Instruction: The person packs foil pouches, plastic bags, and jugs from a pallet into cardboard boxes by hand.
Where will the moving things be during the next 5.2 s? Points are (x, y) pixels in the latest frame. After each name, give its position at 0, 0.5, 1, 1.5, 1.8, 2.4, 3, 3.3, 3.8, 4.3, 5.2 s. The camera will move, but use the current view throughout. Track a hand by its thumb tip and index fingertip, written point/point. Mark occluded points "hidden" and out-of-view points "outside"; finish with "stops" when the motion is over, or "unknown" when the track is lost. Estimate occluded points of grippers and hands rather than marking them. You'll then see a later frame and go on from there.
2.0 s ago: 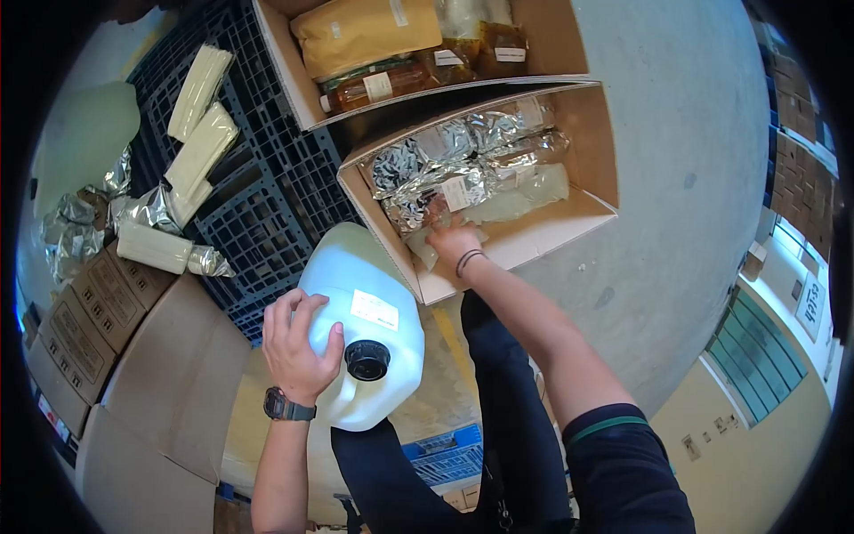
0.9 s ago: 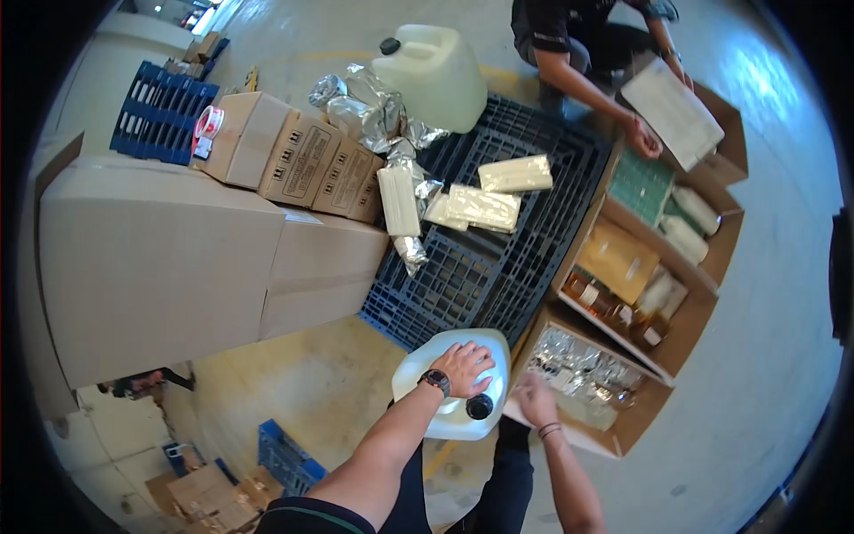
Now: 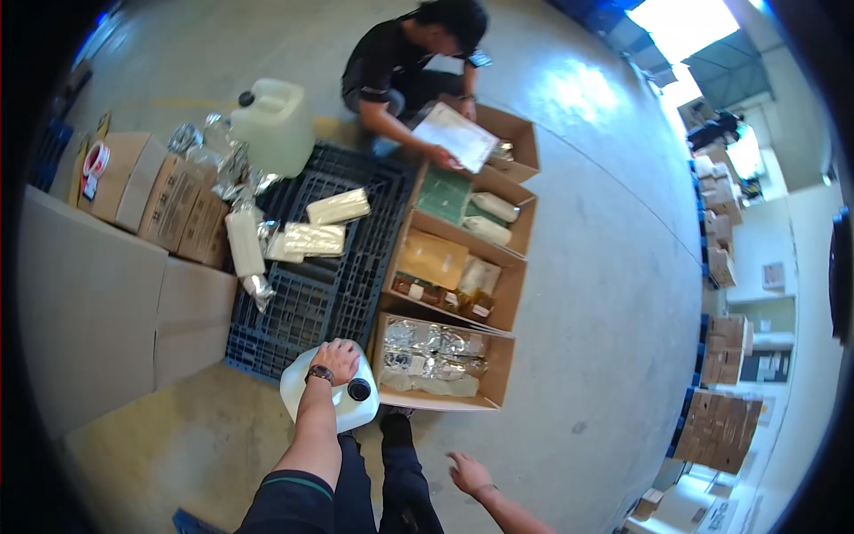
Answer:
clear pack of white wrapped straws: (244, 242) (244, 242) (244, 242) (244, 242) (244, 242) (244, 242) (244, 242) (244, 242) (244, 242) (244, 242) (311, 244)
clear pack of white wrapped straws: (314, 239) (314, 239) (314, 239) (314, 239) (314, 239) (314, 239) (314, 239) (314, 239) (314, 239) (314, 239) (298, 264)
clear pack of white wrapped straws: (283, 248) (283, 248) (283, 248) (283, 248) (283, 248) (283, 248) (283, 248) (283, 248) (283, 248) (283, 248) (301, 278)
left hand: (358, 364)/(354, 357) (336, 449)/(340, 436) (238, 504)/(241, 501) outside (179, 479)/(182, 478) unknown
right hand: (450, 470)/(449, 457) outside (565, 448)/(563, 440) (480, 502)/(476, 498) (435, 529)/(432, 522) (385, 511)/(386, 495) (397, 515)/(397, 507) (370, 509)/(372, 502) (411, 346)/(409, 348) (350, 262)/(352, 261) (326, 250)/(331, 244)

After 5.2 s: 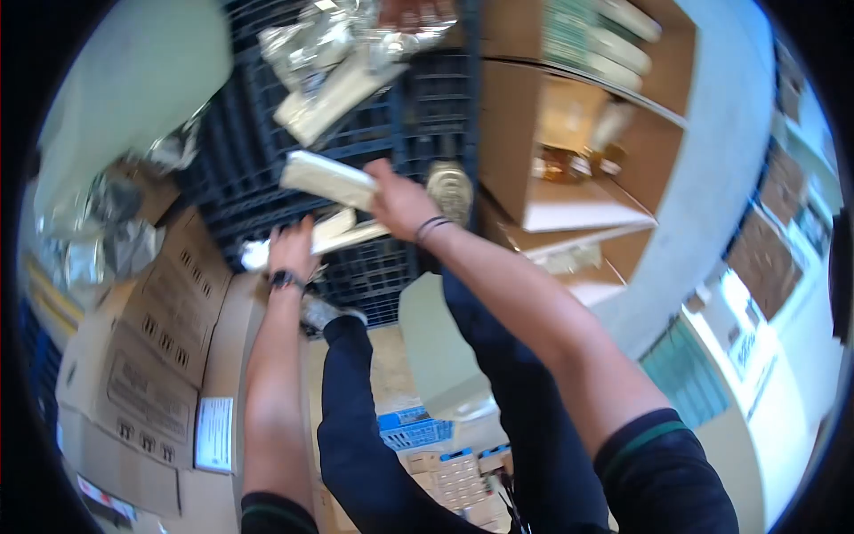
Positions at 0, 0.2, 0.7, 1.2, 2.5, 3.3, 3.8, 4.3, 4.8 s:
clear pack of white wrapped straws: (334, 182) (381, 173) (649, 191) (514, 224) (568, 165) stops
clear pack of white wrapped straws: (334, 226) (346, 264) (482, 203) (436, 196) (610, 175) (600, 167) stops
clear pack of white wrapped straws: (352, 239) (357, 278) (445, 301) (418, 323) (560, 278) (556, 263) (653, 244) (573, 123) (559, 120)
clear pack of white wrapped straws: (340, 97) (340, 97) (340, 97) (340, 97) (340, 97) (340, 97) (340, 97) (340, 97) (360, 76)
left hand: (313, 255)/(309, 225) (336, 293)/(314, 262) (433, 267)/(389, 239) (376, 242)/(357, 240) (502, 250)/(472, 234) (495, 257)/(462, 237) (546, 258)/(521, 234) (480, 282)/(472, 259) (343, 112)/(315, 74)
right hand: (377, 197)/(377, 175) (429, 205)/(432, 179) (636, 213)/(625, 201) (543, 243)/(528, 236) (604, 190)/(599, 196) (575, 162)/(604, 155) (588, 261)/(571, 248) (545, 134)/(544, 142) (494, 135)/(508, 98)

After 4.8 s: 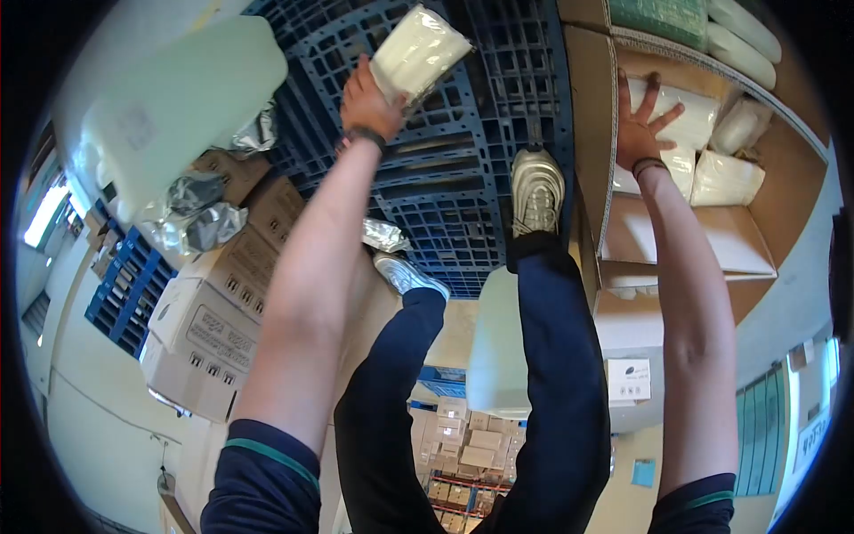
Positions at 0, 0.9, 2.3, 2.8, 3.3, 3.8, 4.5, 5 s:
clear pack of white wrapped straws: (667, 116) (665, 135) stops
clear pack of white wrapped straws: (416, 56) (694, 259) hidden (779, 143) hidden hidden (754, 189) (753, 145)
left hand: (406, 96)/(365, 60) (638, 264)/(622, 224) (575, 389)/(582, 356) (574, 394)/(582, 355) (573, 388)/(583, 352) (562, 393)/(572, 361) (564, 390)/(574, 363) (581, 384)/(592, 370)
right hand: (597, 121)/(612, 75) (680, 260)/(676, 238) (743, 99)/(669, 41) (799, 187)/(743, 109) (817, 191)/(745, 112) (825, 194)/(795, 135) (753, 224)/(722, 175) (733, 151)/(766, 178)

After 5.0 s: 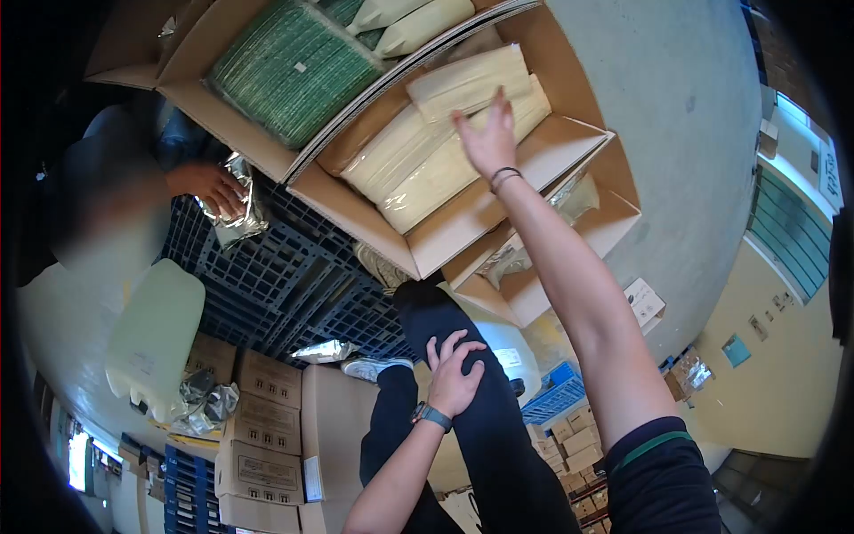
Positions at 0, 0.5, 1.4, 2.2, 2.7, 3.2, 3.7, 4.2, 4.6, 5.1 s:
small silver foil pouch: (323, 352) (323, 352) (323, 352) (323, 352) (323, 342) (316, 354) (311, 367) (316, 375) (327, 369) (383, 60)
left hand: (480, 365)/(482, 350) (481, 353)/(483, 339) (476, 355)/(472, 342) (373, 350)/(367, 355) (331, 343)/(337, 337) (309, 368)/(310, 356) (330, 421)/(305, 417) outside outside (527, 460)/(516, 432)
right hand: (452, 112)/(509, 86) (439, 106)/(486, 52) (410, 147)/(422, 96) (364, 443)/(359, 431) (368, 422)/(366, 409) (335, 381)/(345, 364) (306, 380)/(324, 371) (318, 369)/(322, 367) (335, 357)/(336, 377) (404, 29)/(398, 76)

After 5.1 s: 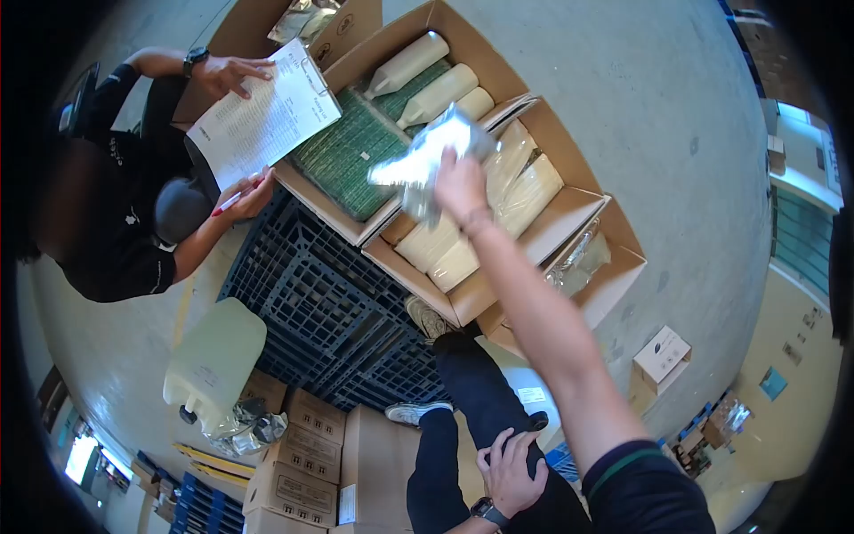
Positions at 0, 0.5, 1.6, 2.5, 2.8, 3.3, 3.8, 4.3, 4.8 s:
small silver foil pouch: (430, 160) (423, 79) stops
left hand: (543, 462)/(533, 437) (534, 452)/(527, 429) (425, 510)/(413, 500) (421, 501)/(412, 490) (412, 502)/(403, 491) (408, 506)/(395, 489) (406, 505)/(394, 488) (408, 502)/(398, 484) (412, 499)/(406, 483)
right hand: (445, 145)/(442, 176) (418, 281)/(412, 252) (457, 492)/(452, 463) (460, 478)/(443, 449) (456, 469)/(436, 438) (467, 473)/(453, 439) (474, 474)/(467, 439) (473, 476)/(465, 442) (468, 475)/(460, 440)

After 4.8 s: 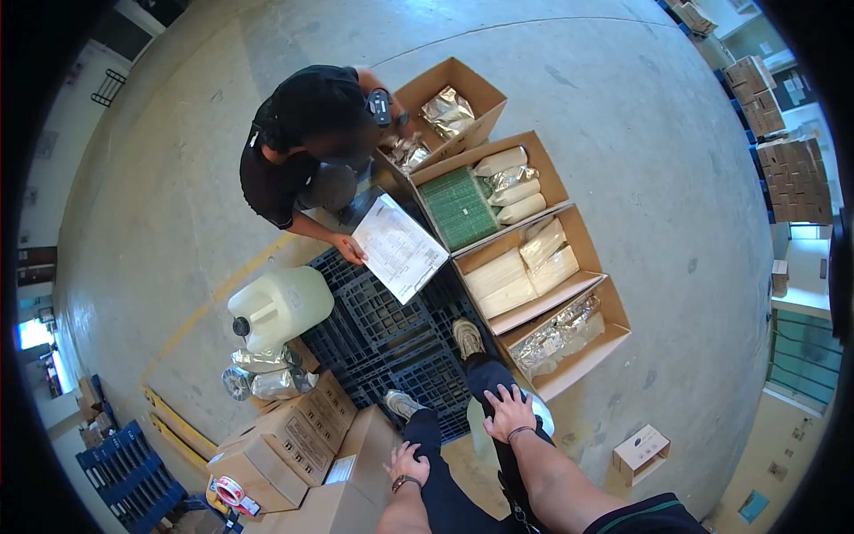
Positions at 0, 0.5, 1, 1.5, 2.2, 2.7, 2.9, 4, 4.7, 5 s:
left hand: (421, 459)/(418, 446) (419, 457)/(418, 446) (423, 449)/(421, 439) (416, 456)/(415, 446) (423, 466)/(416, 450) (425, 473)/(425, 465) (422, 472)/(421, 465) (421, 469)/(422, 464) (316, 404)/(338, 389) (286, 395)/(301, 378)
right hand: (488, 419)/(488, 390) (487, 417)/(485, 389) (490, 414)/(493, 387) (485, 419)/(487, 391) (477, 425)/(476, 402) (473, 433)/(471, 409) (472, 431)/(470, 408) (472, 430)/(474, 406) (317, 382)/(326, 368) (272, 354)/(291, 347)

